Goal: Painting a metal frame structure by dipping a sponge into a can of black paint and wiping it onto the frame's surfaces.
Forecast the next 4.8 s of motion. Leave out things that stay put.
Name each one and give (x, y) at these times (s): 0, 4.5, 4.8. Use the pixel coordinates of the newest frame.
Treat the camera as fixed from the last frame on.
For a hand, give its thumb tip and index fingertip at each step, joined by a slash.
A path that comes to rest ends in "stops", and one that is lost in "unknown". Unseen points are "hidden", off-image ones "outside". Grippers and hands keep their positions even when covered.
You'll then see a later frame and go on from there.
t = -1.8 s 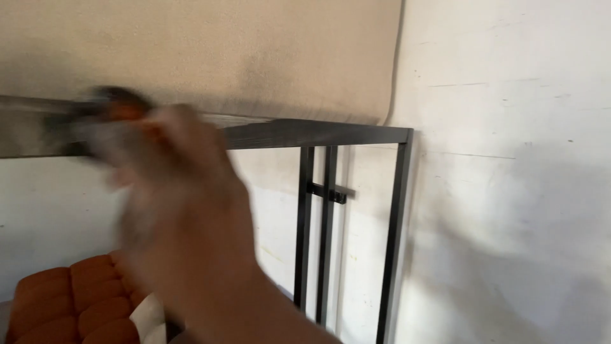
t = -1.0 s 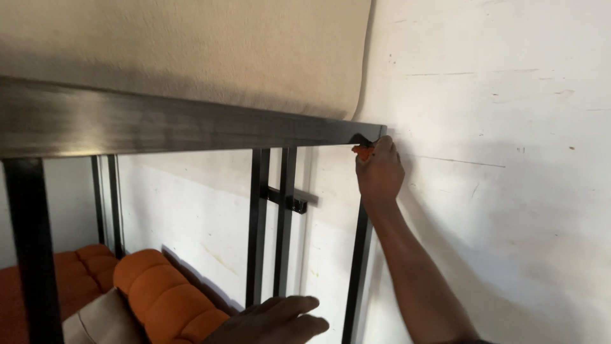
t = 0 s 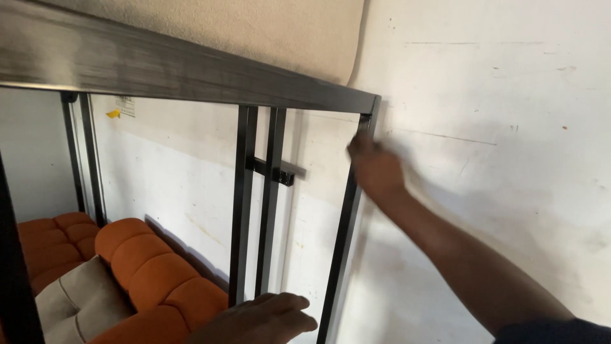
black paint-soaked sponge with orange end: (359, 146) (276, 95) hidden
left hand: outside/(311, 326) outside outside
right hand: (359, 164)/(356, 159) (281, 84)/(282, 91) unknown

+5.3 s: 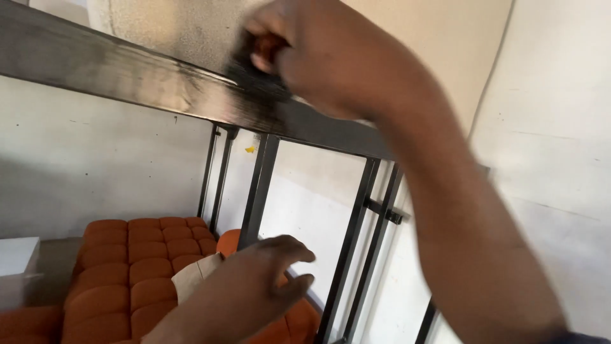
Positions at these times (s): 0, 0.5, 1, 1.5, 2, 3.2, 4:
black paint-soaked sponge with orange end: (258, 62) (454, 144) (510, 174) (489, 184) (485, 205) (376, 139) outside
left hand: (308, 275)/(312, 265) (416, 268)/(414, 258) (418, 269)/(414, 263) (389, 276)/(382, 266) (418, 302)/(412, 295) (294, 236)/(296, 224) outside
right hand: (281, 63)/(248, 63) (465, 142)/(442, 147) (517, 175)/(514, 171) (489, 186)/(494, 184) (495, 213)/(482, 209) (388, 160)/(396, 135) outside

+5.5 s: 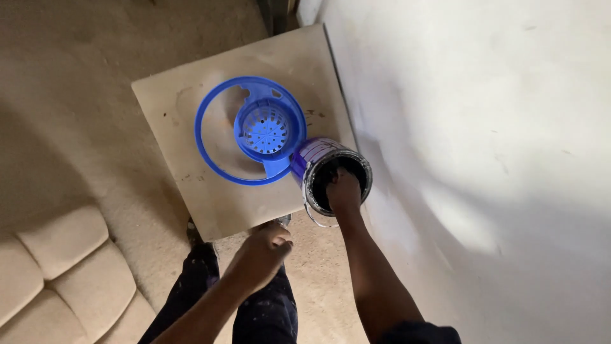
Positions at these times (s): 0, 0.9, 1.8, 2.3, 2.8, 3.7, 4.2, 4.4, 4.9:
black paint-soaked sponge with orange end: (334, 174) (335, 191) (334, 189) (335, 190) (384, 234) (358, 224) (343, 199) (334, 185) (334, 190)
left hand: (290, 242)/(291, 236) (286, 237)/(289, 232) (292, 242)/(294, 236) (274, 211)/(286, 204) (300, 206)/(304, 197) (305, 225)/(300, 215) (305, 236)/(297, 215) (295, 232)/(291, 213) (286, 233)/(287, 215)
right hand: (334, 184)/(336, 182) (341, 176)/(344, 187) (341, 178)/(345, 189) (343, 179)/(345, 194) (390, 226)/(394, 245) (372, 221)/(372, 237) (348, 201)/(346, 194) (333, 189)/(337, 184) (329, 184)/(334, 180)

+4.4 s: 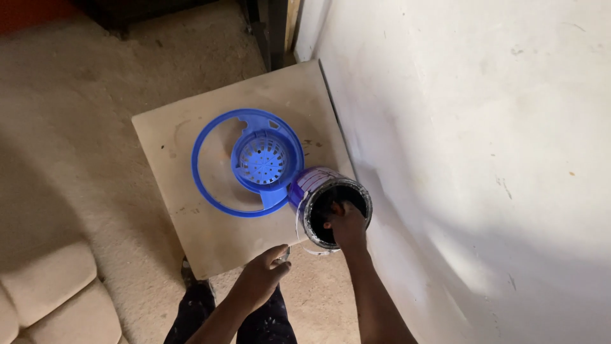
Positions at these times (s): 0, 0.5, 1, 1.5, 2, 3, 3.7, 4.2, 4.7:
black paint-soaked sponge with orange end: (331, 212) (331, 217) (331, 221) (324, 224) (324, 219) (329, 211) (331, 215) stops
left hand: (291, 262)/(288, 242) (281, 262)/(283, 244) (283, 275)/(287, 258) (277, 282)/(284, 264) (269, 285)/(276, 267) (272, 301)/(276, 269) (270, 292)/(272, 268) (280, 290)/(282, 265) (276, 291)/(280, 265)
right hand: (331, 216)/(334, 210) (327, 212)/(332, 207) (343, 208)/(342, 215) (330, 210)/(339, 219) (331, 208)/(336, 219) (328, 215)/(332, 210) (333, 204)/(333, 206) (341, 210)/(340, 217) (337, 206)/(340, 204)

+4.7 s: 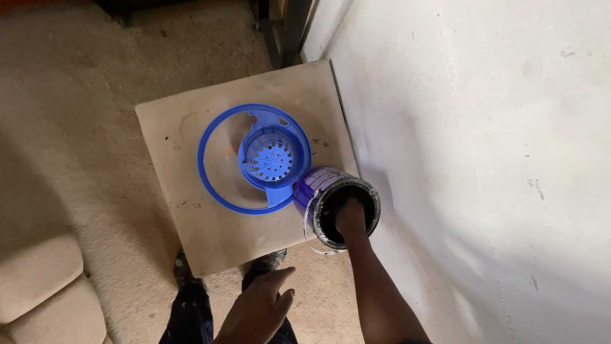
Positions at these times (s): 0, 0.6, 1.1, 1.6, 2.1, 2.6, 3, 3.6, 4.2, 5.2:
black paint-soaked sponge with orange end: (340, 219) (339, 217) (339, 225) (360, 247) (365, 305) outside outside outside outside hidden
purple can of black paint: (337, 207) (337, 207) (337, 207) (341, 210) (331, 255) outside outside outside hidden hidden
left hand: (291, 292)/(292, 266) (292, 291)/(292, 267) (294, 281)/(294, 260) (332, 251)/(325, 237) (292, 285)/(301, 266) outside outside outside unknown
right hand: (341, 209)/(343, 207) (349, 209)/(347, 213) (346, 210)/(351, 223) (372, 246)/(373, 253) (381, 301)/(374, 301) outside outside outside unknown

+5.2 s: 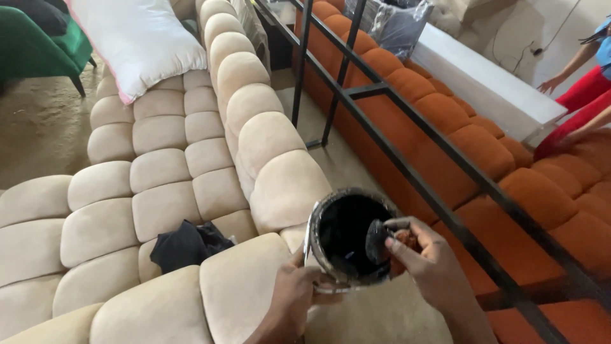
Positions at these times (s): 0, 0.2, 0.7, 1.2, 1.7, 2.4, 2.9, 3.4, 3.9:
black paint-soaked sponge with orange end: (384, 242) (399, 205) (419, 139) (394, 82) (347, 41) (334, 63) (387, 11) (405, 22) (372, 35)
purple can of black paint: (351, 237) (364, 186) (364, 130) (342, 65) (302, 42) (306, 65) (341, 14) (385, 39) (378, 40)
left hand: (323, 283)/(329, 241) (343, 232)/(339, 205) (363, 170)/(339, 155) (342, 99)/(325, 91) (305, 71)/(291, 72) (309, 90)/(297, 89) (339, 41)/(333, 40) (385, 53)/(372, 59) (353, 61)/(355, 62)
right hand: (388, 243)/(382, 238) (405, 203)/(399, 198) (423, 138)/(417, 137) (398, 76)/(394, 76) (350, 37)/(348, 37) (339, 61)/(339, 60) (393, 8)/(393, 5) (411, 18)/(410, 16) (374, 32)/(375, 31)

